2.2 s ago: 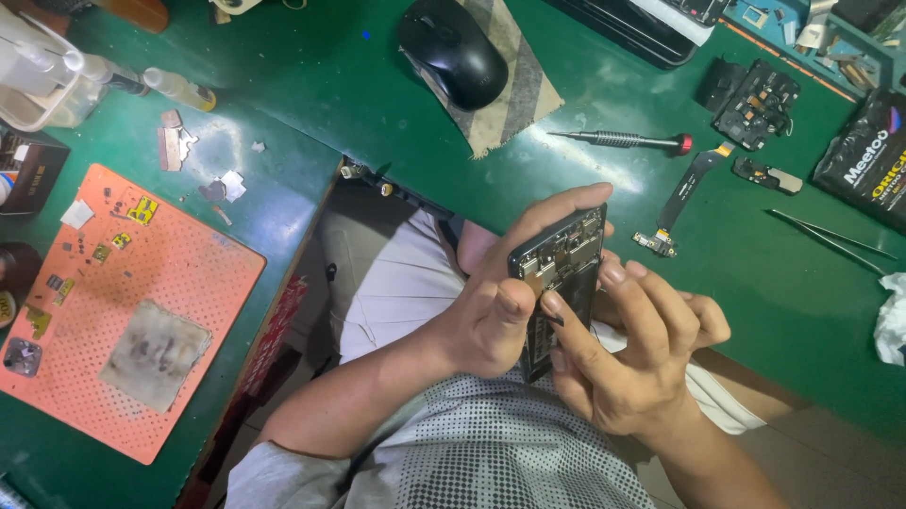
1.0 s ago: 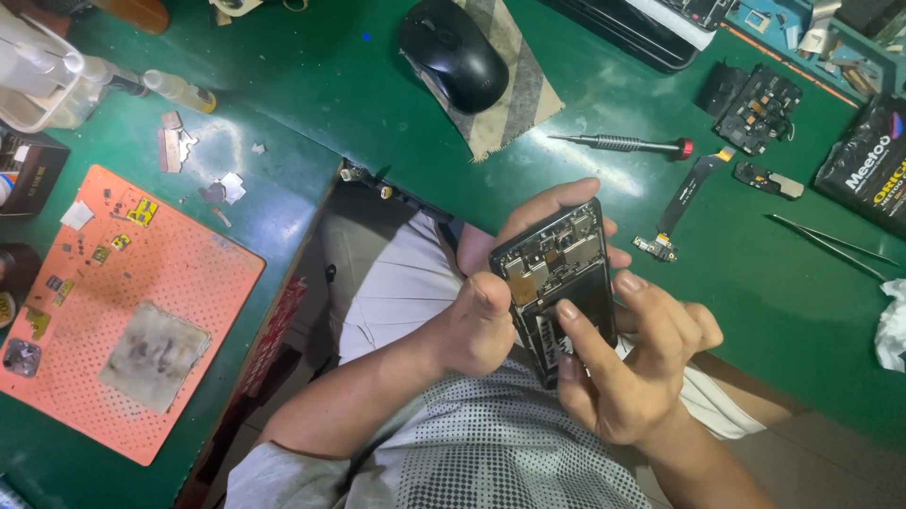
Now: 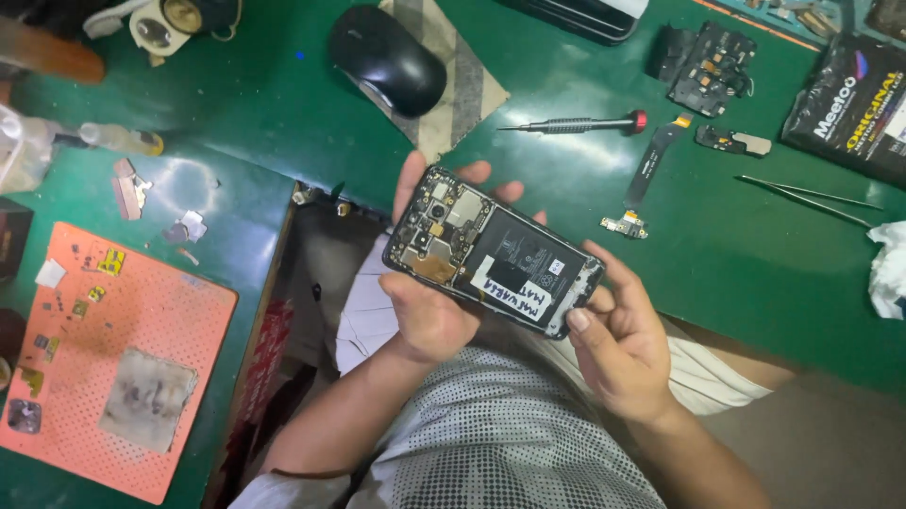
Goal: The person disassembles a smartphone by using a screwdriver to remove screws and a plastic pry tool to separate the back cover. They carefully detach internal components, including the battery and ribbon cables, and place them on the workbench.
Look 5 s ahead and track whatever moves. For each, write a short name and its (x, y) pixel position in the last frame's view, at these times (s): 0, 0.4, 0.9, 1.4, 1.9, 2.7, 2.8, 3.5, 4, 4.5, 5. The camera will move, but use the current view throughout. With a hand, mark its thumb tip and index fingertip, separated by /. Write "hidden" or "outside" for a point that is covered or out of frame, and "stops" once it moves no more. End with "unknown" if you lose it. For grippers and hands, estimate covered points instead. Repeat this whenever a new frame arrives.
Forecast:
opened smartphone with labelled battery: (493, 252) (582, 318) (584, 211) (558, 202) (570, 213) (616, 196) stops
black flex cable with small circuit board: (646, 173) (646, 173) (646, 173) (646, 173) (646, 269) (691, 261) (706, 284) (678, 264) (661, 264) stops
metal tweezers: (807, 198) (807, 198) (807, 198) (807, 198) (807, 198) (807, 198) (807, 198) (807, 198) (807, 198) (843, 265) (688, 185)
precision screwdriver with red cap: (575, 126) (575, 126) (575, 126) (575, 126) (575, 126) (575, 126) (575, 126) (575, 126) (585, 67) (566, 57) (566, 57)
left hand: (392, 283)/(419, 161) (527, 301)/(549, 227) (577, 275)/(577, 168) (534, 252)/(587, 148) (549, 262)/(600, 159) (573, 261)/(634, 165) (575, 261)/(633, 162) (599, 260)/(645, 156) (582, 83)/(599, 42) (645, 171)/(632, 168) (616, 221)/(631, 168)
right hand: (576, 318)/(590, 248) (657, 310)/(651, 250) (648, 247)/(668, 202) (642, 238)/(656, 216) (684, 254)/(693, 245) (790, 265)/(801, 258) (806, 264)/(815, 257) (767, 227)/(778, 218) (815, 205)/(833, 186) (890, 269)/(875, 246) (716, 189)/(709, 176)

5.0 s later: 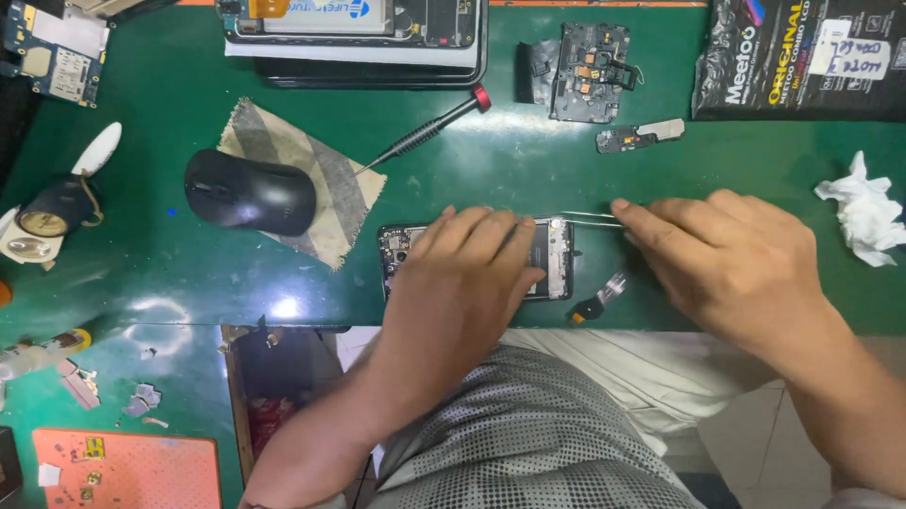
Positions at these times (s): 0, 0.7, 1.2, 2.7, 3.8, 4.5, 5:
opened smartphone with labelled battery: (535, 260) (535, 260) (535, 260) (674, 0) (608, 85) (561, 37) outside
metal tweezers: (602, 219) (586, 217) (581, 214) hidden (766, 98) (760, 102) (734, 114)
left hand: (536, 282)/(530, 229) (532, 275)/(526, 225) (533, 283)/(527, 227) (729, 73)/outside (657, 128)/outside (653, 107)/outside (666, 88)/(651, 33)
right hand: (629, 220)/(618, 209) (621, 209)/(603, 204) (616, 210)/(602, 202) (774, 160)/(779, 60) (849, 91)/(853, 76) (816, 115)/(819, 88) (791, 126)/(753, 120)

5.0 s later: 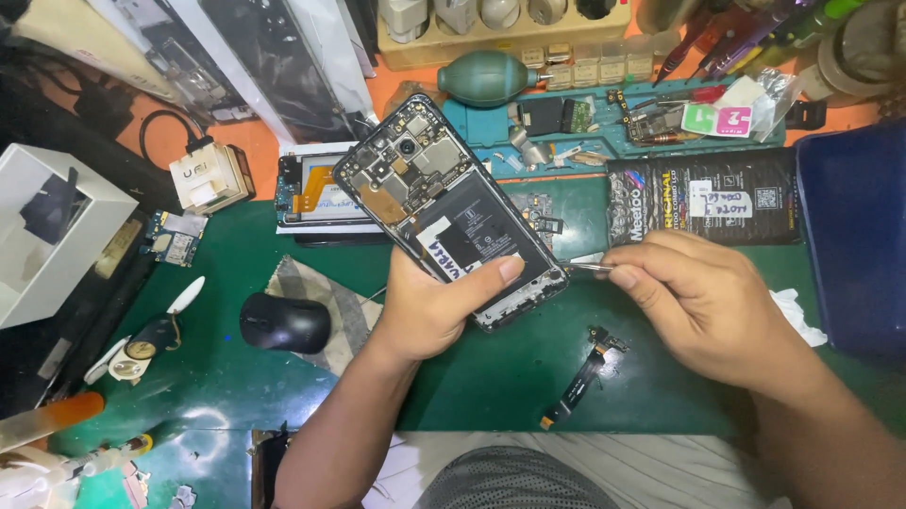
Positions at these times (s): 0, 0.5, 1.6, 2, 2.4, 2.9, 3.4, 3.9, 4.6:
opened smartphone with labelled battery: (450, 212) (470, 184) (426, 260) (427, 277) (432, 243) (452, 215) (469, 218) (475, 220) (435, 260)
metal tweezers: (595, 263) (599, 259) (596, 261) (594, 261) (593, 258) (596, 264) (597, 285) (597, 284) (598, 267)
left hand: (516, 262)/(504, 231) (517, 253)/(467, 187) (507, 274)/(469, 231) (513, 276)/(493, 242) (516, 261)/(508, 244) (521, 258)/(505, 247) (527, 273)/(519, 247) (530, 274)/(519, 241) (508, 281)/(475, 228)
right hand: (619, 274)/(605, 268) (632, 274)/(607, 257) (626, 281)/(619, 260) (628, 283)/(618, 265) (622, 266)/(615, 254) (621, 271)/(609, 262) (622, 286)/(603, 301) (624, 286)/(601, 287) (642, 286)/(626, 267)

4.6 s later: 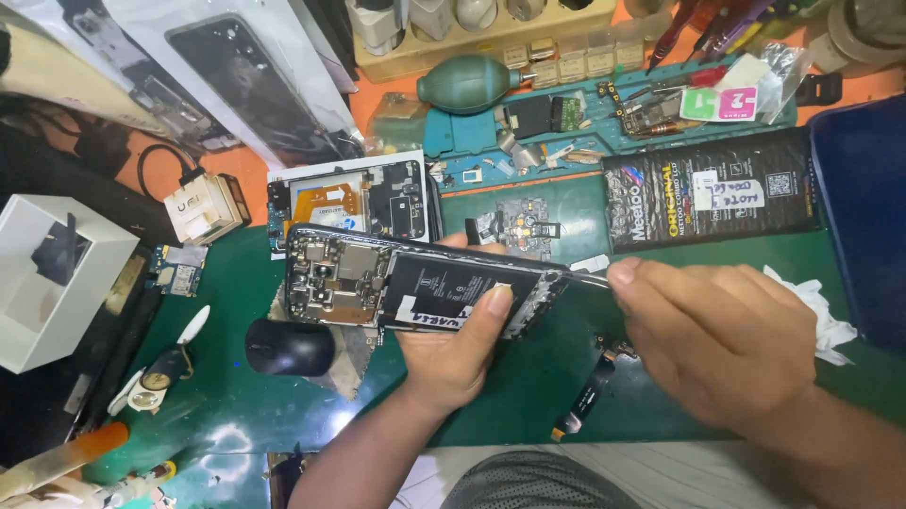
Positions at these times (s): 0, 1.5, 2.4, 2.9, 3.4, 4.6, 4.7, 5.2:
opened smartphone with labelled battery: (422, 283) (433, 268) (459, 239) (459, 246) (458, 242) (456, 222) stops
metal tweezers: (592, 280) (588, 273) (588, 304) (615, 312) stops
left hand: (499, 300)/(461, 246) (507, 291)/(472, 233) (522, 297)/(512, 263) (519, 310)/(512, 270) (517, 307)/(510, 254) (508, 289)/(475, 228) stops
right hand: (641, 297)/(621, 280) (635, 310)/(605, 274) (611, 305)/(596, 304) (608, 334)/(600, 307) (617, 331)/(619, 297) (605, 328)/(615, 307) (603, 318)/(606, 305) (603, 324)/(607, 299)

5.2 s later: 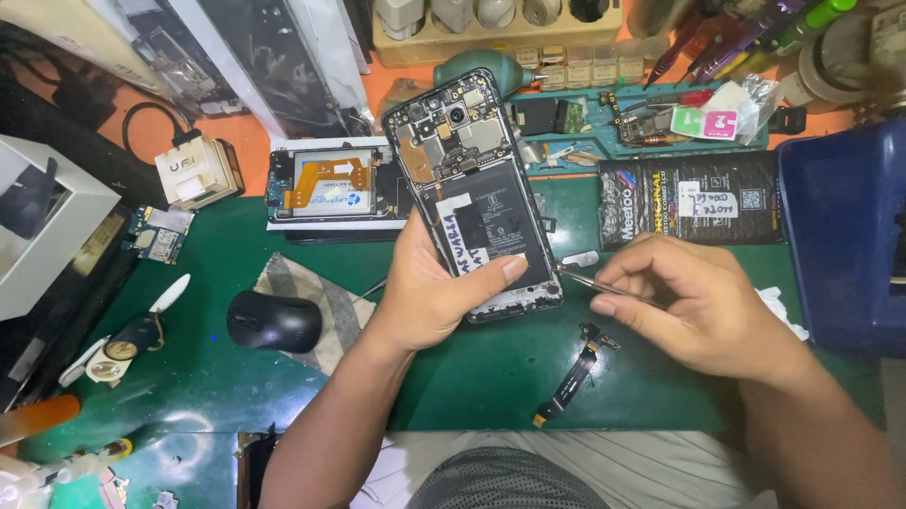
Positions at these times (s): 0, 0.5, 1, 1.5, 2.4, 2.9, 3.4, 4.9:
opened smartphone with labelled battery: (474, 197) (478, 200) (482, 202) (482, 202) (488, 206) (488, 207) (489, 206) (495, 211)
metal tweezers: (617, 291) (624, 289) (626, 292) (623, 291) (625, 294) (611, 283) (599, 283) (607, 273)
left hand: (517, 264)/(489, 203) (523, 266)/(492, 199) (526, 268)/(498, 201) (527, 270)/(501, 208) (529, 275)/(504, 208) stops
right hand: (601, 307)/(606, 283) (605, 304)/(615, 281) (607, 308)/(614, 289) (602, 307)/(608, 284) (607, 328)/(606, 271) (612, 302)/(599, 275) (624, 291)/(603, 281) (612, 285)/(607, 273)

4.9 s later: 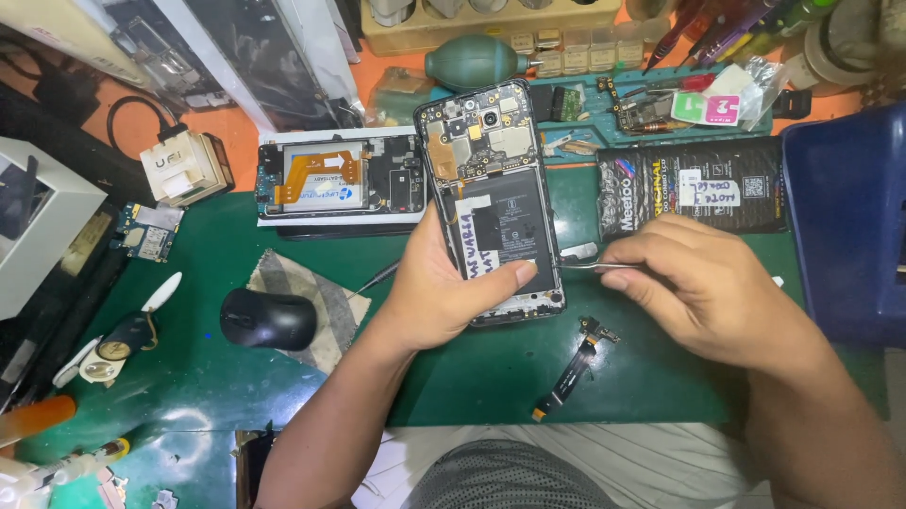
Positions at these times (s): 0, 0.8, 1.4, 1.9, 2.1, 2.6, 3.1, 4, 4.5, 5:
opened smartphone with labelled battery: (490, 204) (497, 210) (496, 210) (497, 209) (493, 208) (497, 208) (450, 190) (450, 222) (456, 219) (462, 216)
metal tweezers: (606, 266) (604, 278) (622, 281) (600, 275) (607, 268) (625, 286) (600, 252) hidden hidden hidden
left hand: (528, 268)/(505, 201) (534, 279)/(516, 207) (533, 281)/(515, 207) (535, 279)/(514, 206) (531, 275)/(511, 201) (531, 279)/(511, 204) (512, 250)/(497, 214) (527, 252)/(506, 227) (528, 253)/(513, 226) (532, 252)/(517, 231)
right hand: (611, 279)/(606, 266) (617, 291)/(599, 257) (607, 311)/(605, 251) (620, 284)/(602, 253) (607, 282)/(614, 266) (617, 300)/(618, 252) (619, 271)/(600, 233) (616, 262)/(577, 236) (604, 268)/(576, 237) (600, 278)/(577, 236)

